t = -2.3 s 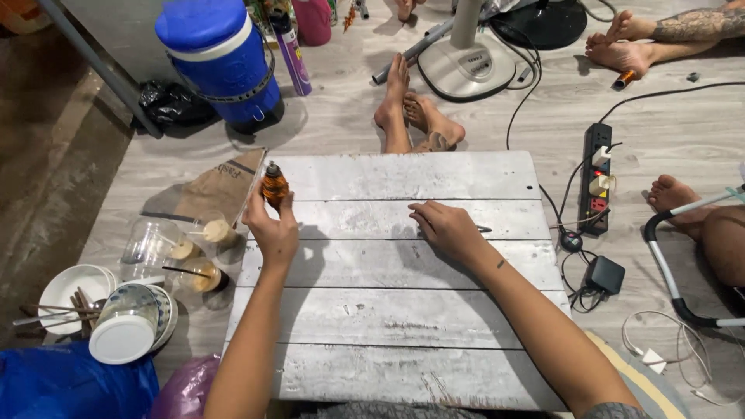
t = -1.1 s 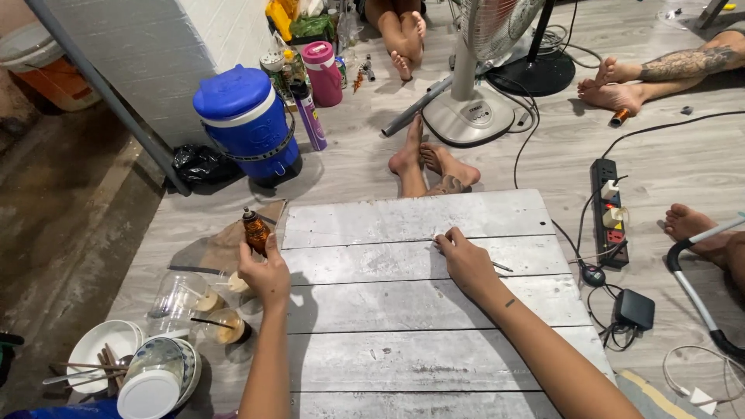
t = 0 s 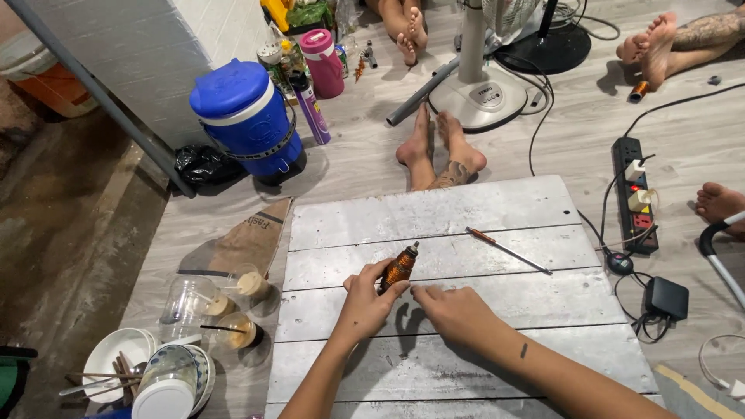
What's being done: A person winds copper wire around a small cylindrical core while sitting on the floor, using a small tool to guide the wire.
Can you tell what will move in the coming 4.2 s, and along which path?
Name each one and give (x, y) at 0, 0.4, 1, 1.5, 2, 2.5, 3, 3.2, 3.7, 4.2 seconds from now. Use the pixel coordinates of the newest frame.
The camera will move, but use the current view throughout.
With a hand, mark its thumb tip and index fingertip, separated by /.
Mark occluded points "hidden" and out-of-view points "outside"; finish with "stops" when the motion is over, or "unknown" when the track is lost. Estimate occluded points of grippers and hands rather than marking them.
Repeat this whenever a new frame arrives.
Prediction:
large copper wire coil on a spindle: (398, 269) (396, 280) (432, 302) (422, 291) (402, 270) (403, 269) (431, 299) (422, 289) (412, 283) (434, 302)
thin metal rod with copper-wound tip: (509, 251) (509, 251) (509, 251) (509, 251) (493, 281) (464, 288) (460, 274) (480, 246) (437, 284) (461, 255)
left hand: (406, 286)/(394, 265) (404, 297)/(396, 277) (418, 299)/(429, 279) (423, 292)/(418, 267) (398, 276)/(397, 253) (407, 281)/(397, 255) (423, 295)/(427, 279) (417, 299)/(415, 270) (400, 282)/(409, 266) (418, 295)/(428, 280)
right hand: (432, 312)/(418, 286) (435, 307)/(423, 294) (444, 262)/(430, 260) (430, 247)/(419, 251) (425, 316)/(428, 316) (440, 304)/(442, 307) (445, 263)/(432, 263) (434, 281)/(426, 278) (441, 322)/(454, 337) (450, 271)/(437, 274)

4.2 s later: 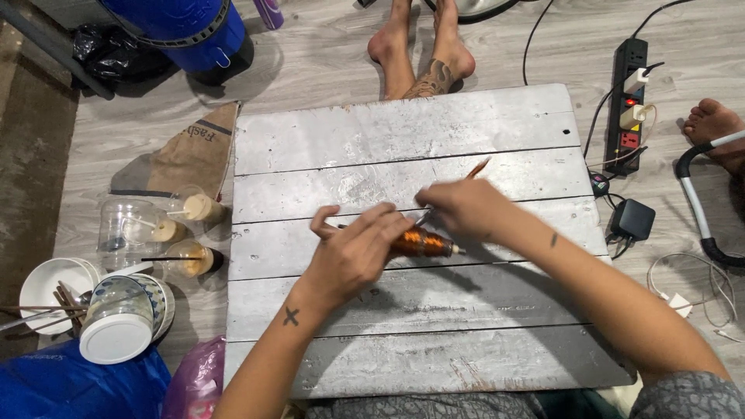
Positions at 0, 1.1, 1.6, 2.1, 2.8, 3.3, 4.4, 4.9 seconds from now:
large copper wire coil on a spindle: (416, 242) (411, 239) (410, 241) (402, 229) (358, 184) (357, 185) (345, 178) (346, 182)
thin metal rod with copper-wound tip: (454, 191) (502, 188) stops
left hand: (398, 234)/(410, 218) (402, 237)/(410, 216) (392, 242)/(419, 216) (381, 231)/(405, 208) (360, 199)/(352, 170) (367, 196)/(355, 168) (360, 189)/(341, 166) (362, 191)/(342, 168)
right hand: (433, 202)/(418, 205) (433, 177)/(422, 178) (428, 182)/(421, 182) (427, 189)/(419, 187) (406, 225)/(406, 220) (402, 226)/(405, 225) (401, 221)/(396, 214) (448, 386)/(427, 376)

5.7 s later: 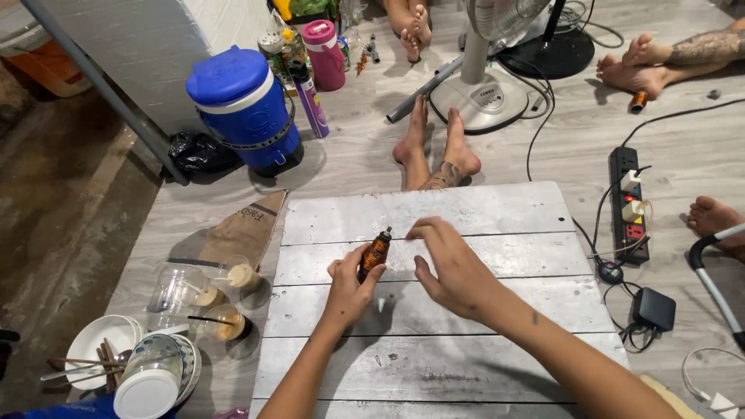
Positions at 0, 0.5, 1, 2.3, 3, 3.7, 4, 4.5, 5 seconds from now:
large copper wire coil on a spindle: (374, 255) (375, 258) (384, 277) (399, 274) (408, 288) (417, 301) (414, 290) (361, 251) (327, 237)
thin metal rod with copper-wound tip: (451, 277) (451, 277) (451, 277) (451, 277) (451, 277) (451, 277) (465, 259) (440, 260) (447, 248)
left hand: (383, 266)/(372, 249) (385, 269)/(374, 253) (387, 288)/(380, 267) (402, 281)/(396, 254) (392, 293)/(404, 273) (406, 293)/(422, 284) (405, 289)/(414, 274) (374, 257)/(360, 236) (340, 243)/(322, 227)
right hand: (419, 262)/(406, 237) (410, 308)/(413, 302) (423, 302)/(409, 295) (417, 300)/(415, 299) (429, 290)/(416, 278) (425, 269)/(417, 272) (424, 271)/(419, 272) (430, 267)/(427, 261) (440, 256)/(434, 245)

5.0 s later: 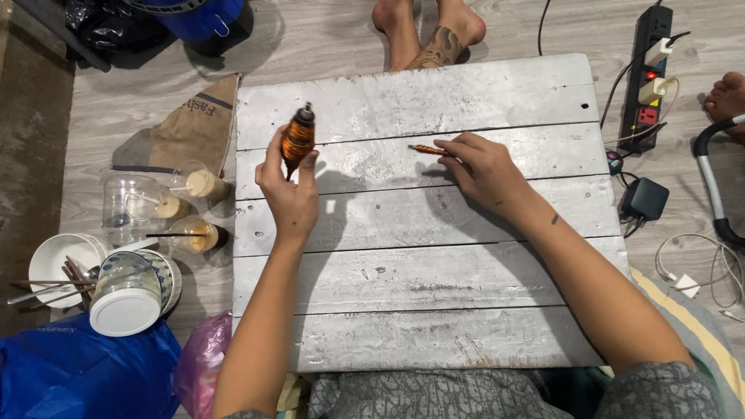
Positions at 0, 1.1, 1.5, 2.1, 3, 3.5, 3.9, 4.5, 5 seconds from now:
large copper wire coil on a spindle: (298, 140) (236, 133) (342, 155) (371, 174) (402, 199) (381, 187) (412, 232) (400, 191) (431, 242)
thin metal rod with copper-wound tip: (456, 154) (517, 132) (516, 145) (516, 145) (516, 165) (448, 229) (472, 197) (439, 230) (452, 215)
left hand: (316, 148)/(291, 125) (253, 136)/(221, 120) (360, 170)/(340, 137) (376, 188)/(364, 158) (400, 205)/(391, 186) (376, 205)/(367, 174) (399, 220)/(396, 221) (384, 176)/(377, 185) (415, 232)/(412, 228)
right hand: (441, 159)/(435, 145) (508, 124)/(501, 113) (420, 170)/(416, 132) (398, 232)/(405, 238) (417, 226)/(411, 232) (431, 254)/(431, 257) (457, 215)/(443, 215) (419, 267)/(424, 284) (438, 172)/(426, 176)

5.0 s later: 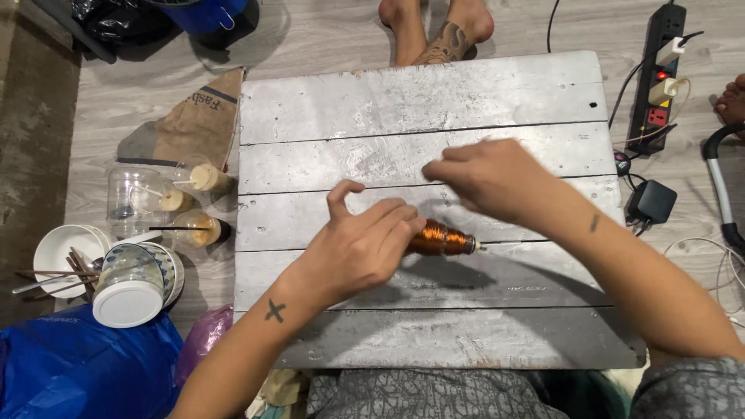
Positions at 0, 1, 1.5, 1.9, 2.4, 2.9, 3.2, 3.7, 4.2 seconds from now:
large copper wire coil on a spindle: (433, 239) (429, 243) (351, 153) (189, 86) (128, 111) (134, 118) (127, 116) (134, 115) (130, 123)
thin metal rod with copper-wound tip: (454, 213) (482, 182) (466, 176) (454, 172) (440, 166) (454, 138) (464, 155) (466, 168) (473, 156)
left hand: (417, 229)/(414, 224) (413, 236)/(415, 227) (381, 176)/(359, 119) (219, 99)/(218, 75) (161, 117)/(155, 107) (166, 127)/(156, 112) (157, 123)/(152, 114) (158, 120)/(157, 114) (153, 127)/(149, 121)
right hand: (442, 169)/(430, 173) (463, 150)/(449, 150) (423, 148)/(405, 155) (405, 162)/(390, 163) (426, 176)/(419, 162) (450, 143)/(444, 150) (456, 161)/(446, 166) (452, 177)/(463, 173) (468, 165)/(475, 156)

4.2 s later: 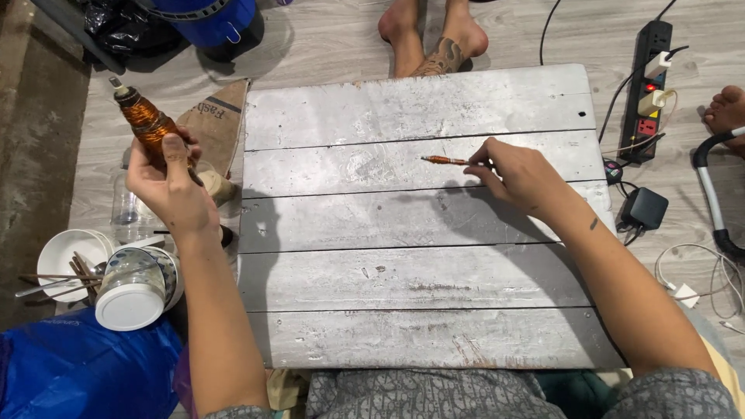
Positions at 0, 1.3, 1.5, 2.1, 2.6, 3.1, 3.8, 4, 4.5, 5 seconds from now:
large copper wire coil on a spindle: (151, 127) (139, 137) (134, 138) (114, 144) (91, 148) (99, 141) (304, 139) (356, 155) (375, 185) (426, 211)
thin metal rod with copper-wound tip: (475, 164) (509, 145) (512, 150) (519, 141) (535, 126) (530, 134) (528, 152) stops
left hand: (173, 130)/(169, 125) (161, 135)/(160, 135) (154, 137)/(151, 135) (131, 138)/(134, 142) (113, 143)/(118, 147) (122, 137)/(123, 142) (320, 153)/(311, 132) (362, 174)/(359, 158) (378, 206)/(369, 182) (413, 203)/(416, 186)
right hand: (470, 173)/(477, 164) (503, 144)/(506, 145) (516, 132)/(501, 154) (510, 142)/(520, 144) (531, 119)/(522, 128) (526, 127)/(529, 126) (433, 204)/(423, 176) (399, 214)/(388, 194) (424, 223)/(421, 229) (429, 160)/(425, 168)

